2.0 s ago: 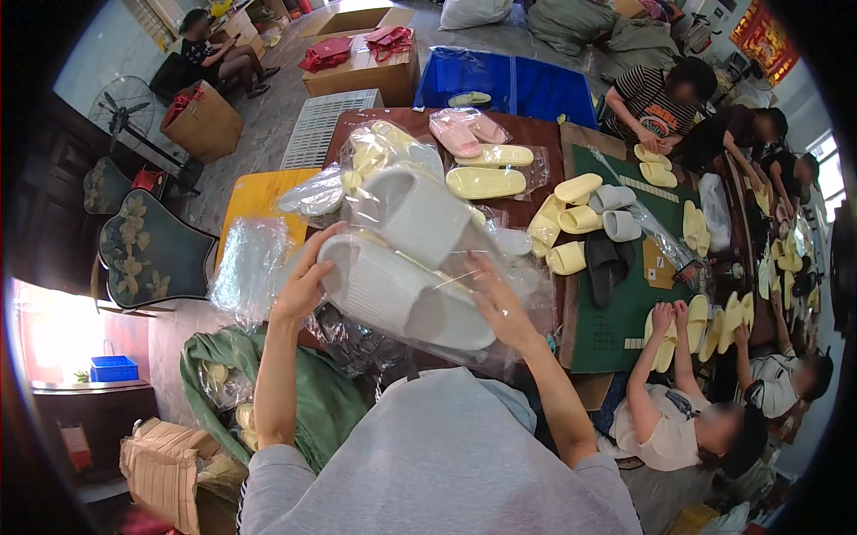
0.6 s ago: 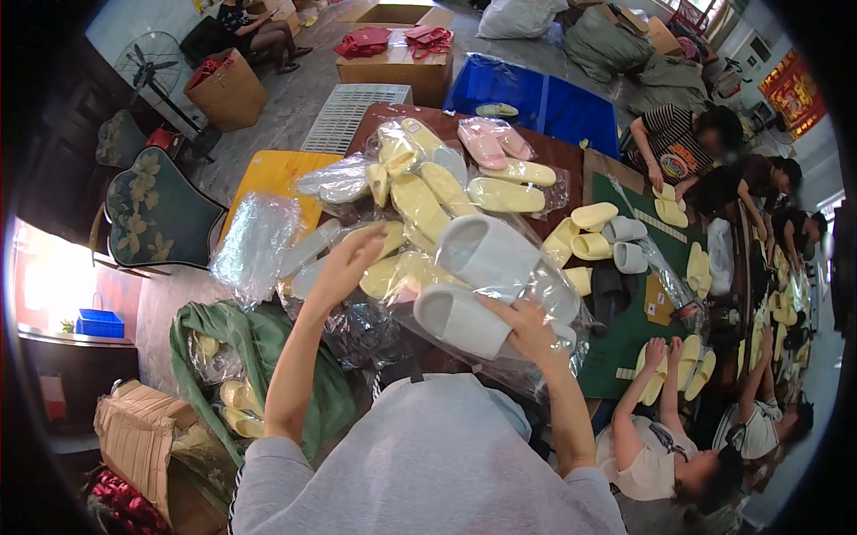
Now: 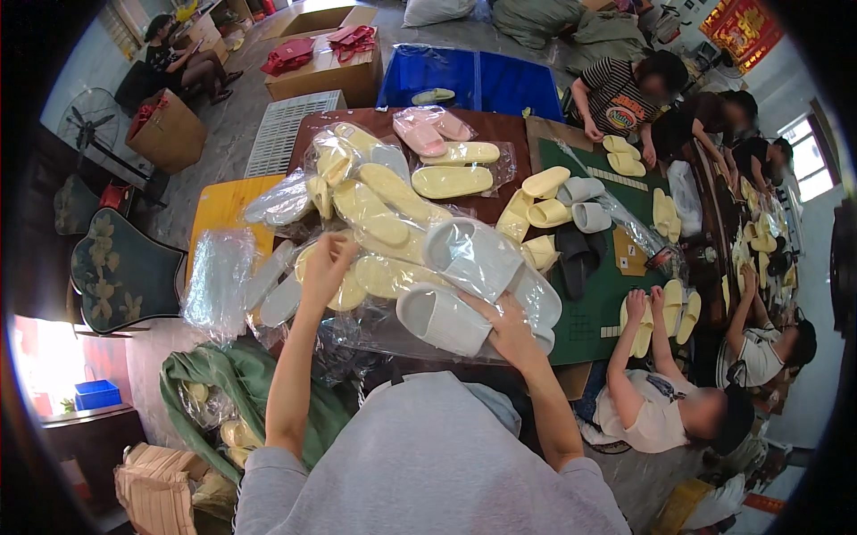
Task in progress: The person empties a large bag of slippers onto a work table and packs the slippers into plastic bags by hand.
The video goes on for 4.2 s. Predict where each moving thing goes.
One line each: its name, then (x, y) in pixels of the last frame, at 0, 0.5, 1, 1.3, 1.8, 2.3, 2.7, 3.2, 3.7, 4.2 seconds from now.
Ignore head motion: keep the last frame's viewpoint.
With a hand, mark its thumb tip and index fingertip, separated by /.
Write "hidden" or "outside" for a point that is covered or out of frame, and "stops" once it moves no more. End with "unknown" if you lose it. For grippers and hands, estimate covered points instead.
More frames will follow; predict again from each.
pair of grey slippers: (477, 290) (489, 295) (574, 310) (605, 253) (616, 260) stops
clear plastic bag: (449, 294) (437, 292) (386, 302) (432, 333) (440, 351) (454, 338) (452, 342) stops
pair of yellow slippers: (386, 203) (386, 203) (386, 203) (386, 203) (386, 203) (379, 220) (437, 306) (462, 277) (472, 280) (542, 256)
clear plastic bag: (386, 203) (386, 203) (386, 203) (386, 203) (386, 203) (380, 218) (450, 273) (476, 270) (480, 268) (556, 240)
left hand: (351, 246)/(345, 244) (388, 253)/(383, 256) (294, 258)/(302, 258) (348, 289)/(357, 291) (381, 339)/(380, 336) (382, 323)/(366, 312) (403, 294)/(419, 278) (429, 301)/(417, 268) (416, 280)/(437, 278) (507, 244)/(500, 233)
right hand: (491, 324)/(466, 294) (497, 310)/(485, 291) (589, 295)/(588, 280) (616, 256)/(626, 236) (435, 266)/(433, 255) (412, 196)/(400, 193) (499, 202)/(488, 140) (580, 246)/(597, 227) (490, 328)/(498, 312) (573, 299)/(575, 297)

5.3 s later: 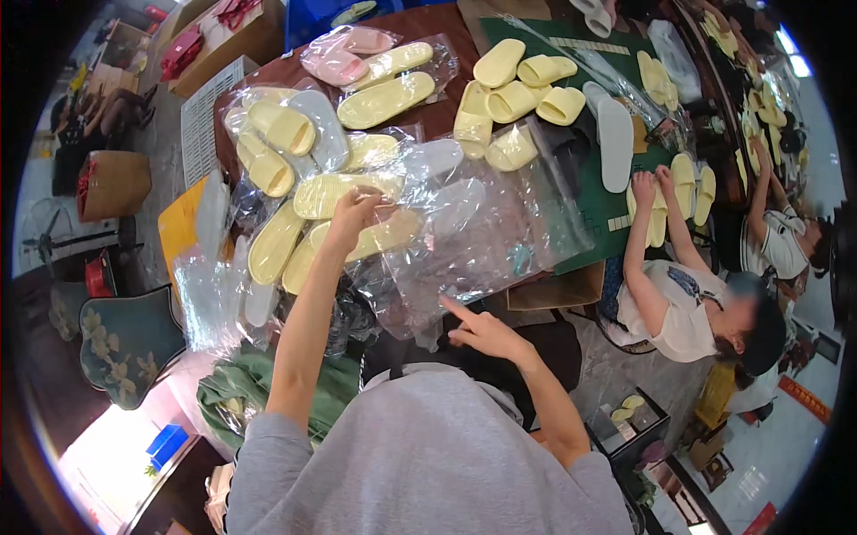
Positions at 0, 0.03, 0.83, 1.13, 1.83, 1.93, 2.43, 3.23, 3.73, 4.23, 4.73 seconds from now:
clear plastic bag: (482, 221) (476, 226) (405, 273) (398, 271) (449, 255) (449, 254) (429, 262) (409, 268) (409, 273) (412, 275) (412, 265)
pair of yellow slippers: (371, 151) (371, 151) (371, 151) (371, 151) (371, 151) (371, 151) (371, 151) (371, 151) (427, 9) (550, 129) (550, 129)
clear plastic bag: (375, 148) (375, 148) (375, 148) (375, 148) (375, 148) (375, 148) (375, 148) (375, 148) (395, 15) (394, 179) (394, 179)
pair of yellow slippers: (355, 214) (355, 214) (355, 214) (355, 214) (355, 214) (355, 214) (355, 214) (357, 215) (368, 121) (336, 183) (336, 183)
clear plastic bag: (355, 214) (355, 214) (355, 214) (355, 214) (355, 214) (355, 214) (355, 214) (360, 213) (373, 121) (336, 183) (336, 183)
left hand: (379, 194)/(380, 192) (372, 201)/(375, 199) (360, 291)/(356, 289) (357, 285)/(340, 283) (405, 260)/(400, 260) (402, 270)/(394, 259) (394, 284)/(391, 263) (371, 282)/(367, 276) (370, 277)/(366, 270) (369, 277)/(365, 269) (351, 280)/(343, 273)
right hand: (463, 325)/(456, 293) (457, 334)/(444, 306) (407, 245)/(405, 240) (408, 246)/(399, 240) (457, 224)/(453, 226) (455, 226)/(452, 228) (440, 240)/(436, 238) (383, 165)/(384, 164) (361, 52)/(351, 35) (385, 267)/(375, 253) (371, 120)/(377, 111)

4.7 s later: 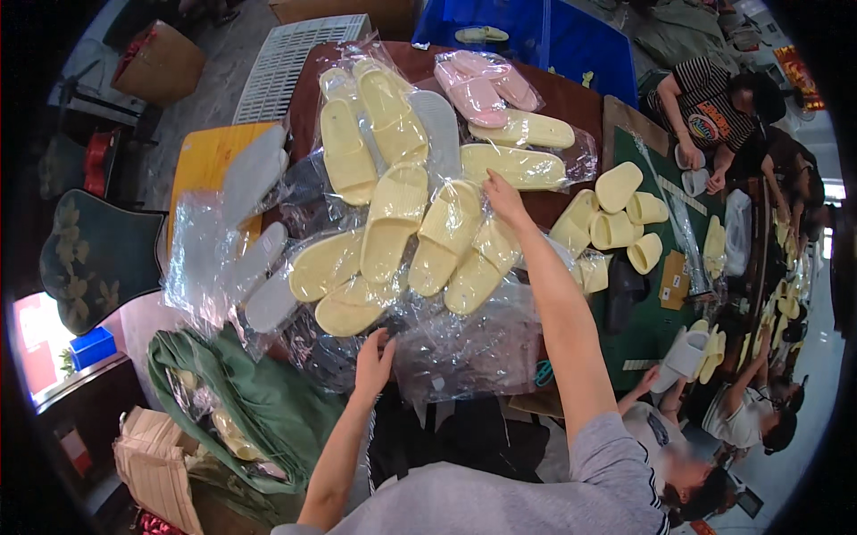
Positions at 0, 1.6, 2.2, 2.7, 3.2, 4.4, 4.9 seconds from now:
clear plastic bag: (475, 251) (523, 342) (462, 367) (463, 358) (457, 348) hidden hidden
pair of yellow slippers: (418, 230) (418, 230) (469, 246) (521, 236) (688, 260) (661, 277) (661, 277)
clear plastic bag: (418, 230) (418, 230) (466, 248) (512, 239) (725, 268) (463, 346) (450, 359)
clear plastic bag: (505, 293) (505, 293) (505, 293) (505, 293) (505, 293) (505, 293) (498, 266)
left hand: (393, 343)/(383, 328) (470, 458)/(490, 419) (407, 390)/(404, 382) (406, 373)/(405, 369) (397, 369)/(402, 359) (403, 353)/(407, 351) (397, 371)/(398, 367)
right hand: (484, 183)/(490, 173) (495, 455)/(498, 451) (503, 197)/(501, 194) (578, 222)/(577, 219) (768, 262)/(765, 258) (398, 382)/(400, 355) (457, 264)/(449, 260)

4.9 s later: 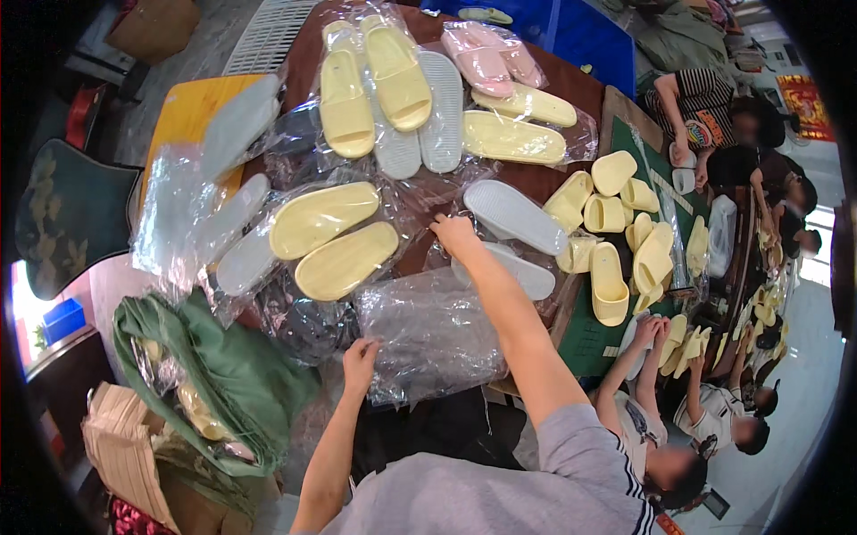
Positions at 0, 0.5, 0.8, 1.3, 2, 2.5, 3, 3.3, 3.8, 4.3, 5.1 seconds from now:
pair of grey slippers: (512, 243) (597, 252) (607, 267) (587, 270) stops
clear plastic bag: (493, 234) (609, 250) (679, 277) (742, 333) (429, 335) (434, 339) (366, 424) (242, 426) (133, 303) (153, 232) (160, 225)
pair of yellow slippers: (335, 241) (335, 241) (335, 241) (335, 241) (335, 241) (335, 241) (335, 241) (335, 241) (335, 241) (335, 241) (540, 257)
clear plastic bag: (344, 237) (344, 237) (344, 237) (344, 237) (344, 237) (344, 237) (344, 237) (344, 237) (344, 237) (344, 237) (538, 254)
left hand: (376, 345)/(377, 340) (371, 335)/(373, 330) (371, 327)/(371, 323) (386, 321)/(377, 282) (400, 329)/(402, 307) (404, 345)/(410, 310) (345, 421)/(363, 398) (205, 453)/(219, 457) (111, 320)/(88, 301) (151, 274)/(136, 276) (196, 365)/(187, 351)
right hand: (444, 233)/(436, 228) (660, 266)/(656, 262) (723, 297)/(723, 289) (713, 336)/(720, 337) (396, 328)/(395, 341) (426, 333)/(407, 333) (426, 348)/(426, 251) (291, 341)/(273, 317) (130, 211)/(128, 193) (225, 227)/(218, 219) (585, 257)/(591, 261)

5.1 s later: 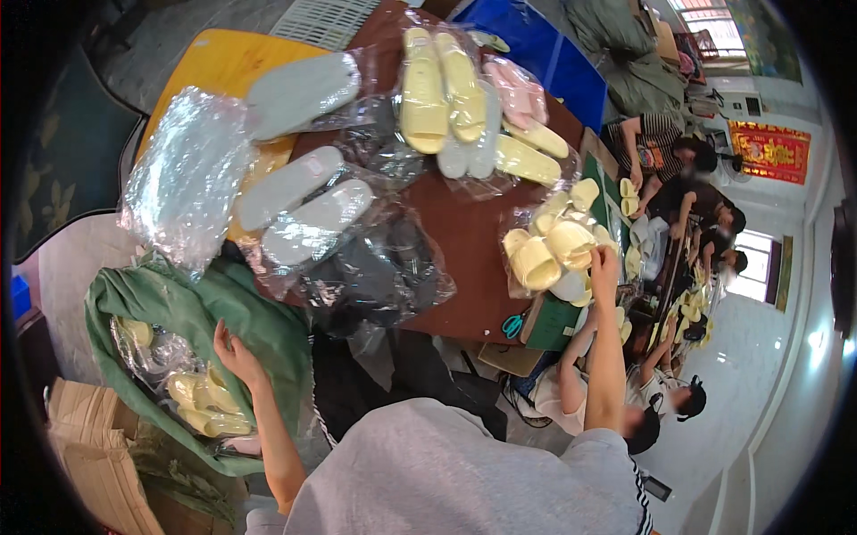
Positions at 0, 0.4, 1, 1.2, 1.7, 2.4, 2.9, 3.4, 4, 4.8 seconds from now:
pair of yellow slippers: (552, 251) (604, 226) (641, 242) (632, 246) (609, 240) (617, 239) (595, 203) stops
clear plastic bag: (552, 249) (617, 234) (662, 262) (661, 267) (654, 272) (691, 292) (671, 256) (503, 258) (466, 322) (445, 346)
pair of black slippers: (399, 265) (399, 265) (399, 265) (399, 265) (399, 265) (399, 265) (399, 265) (399, 265) (399, 265) (444, 257)
clear plastic bag: (402, 265) (402, 265) (402, 265) (402, 265) (402, 265) (402, 265) (402, 265) (402, 265) (402, 265) (445, 252)
left hand: (232, 338)/(220, 322) (495, 298)/(496, 284) (576, 304)/(579, 287) (562, 311)/(565, 294) (634, 293)/(614, 297) (706, 256)/(702, 252) (662, 246)/(654, 236) (486, 278)/(471, 268) (440, 331)/(444, 322) (410, 351)/(417, 346)
right hand: (596, 251)/(598, 254) (665, 254)/(665, 253) (698, 263)/(694, 262) (709, 264)/(706, 263) (702, 273)/(698, 270) (719, 303)/(716, 301) (652, 331)/(646, 328) (526, 335)/(519, 328) (476, 269)/(470, 261) (490, 270)/(487, 267)

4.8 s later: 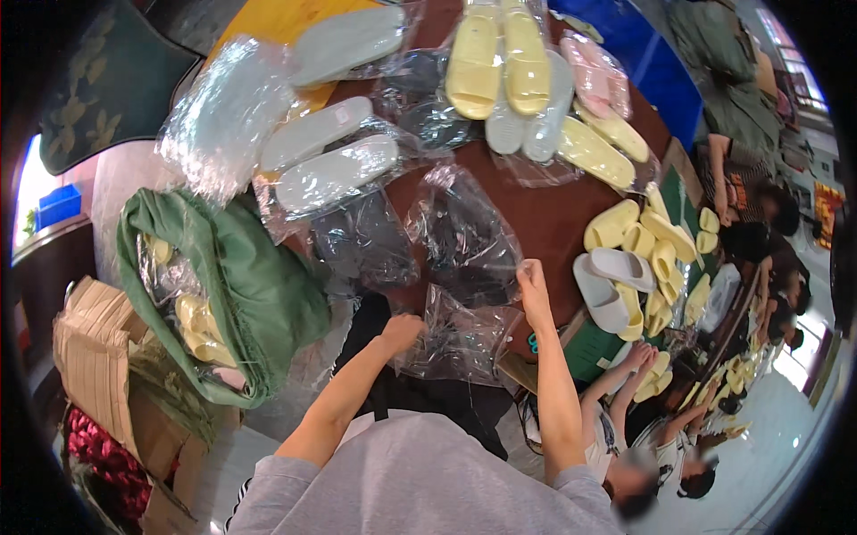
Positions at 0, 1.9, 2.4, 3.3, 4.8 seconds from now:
clear plastic bag: (455, 341) (575, 355) (575, 355) hidden hidden
pair of black slippers: (469, 241) (677, 313) (651, 304) stops
clear plastic bag: (465, 234) (678, 337) (578, 294) (510, 290) (497, 263)
left hand: (413, 335)/(423, 332) (680, 284)/(677, 275) (524, 298)/(519, 272) (457, 276)/(462, 248) (296, 192)/(307, 166)
right hand: (520, 270)/(518, 266) (663, 380)/(666, 367) (540, 334)/(516, 321) (524, 353)/(522, 355) (504, 346)/(512, 340)

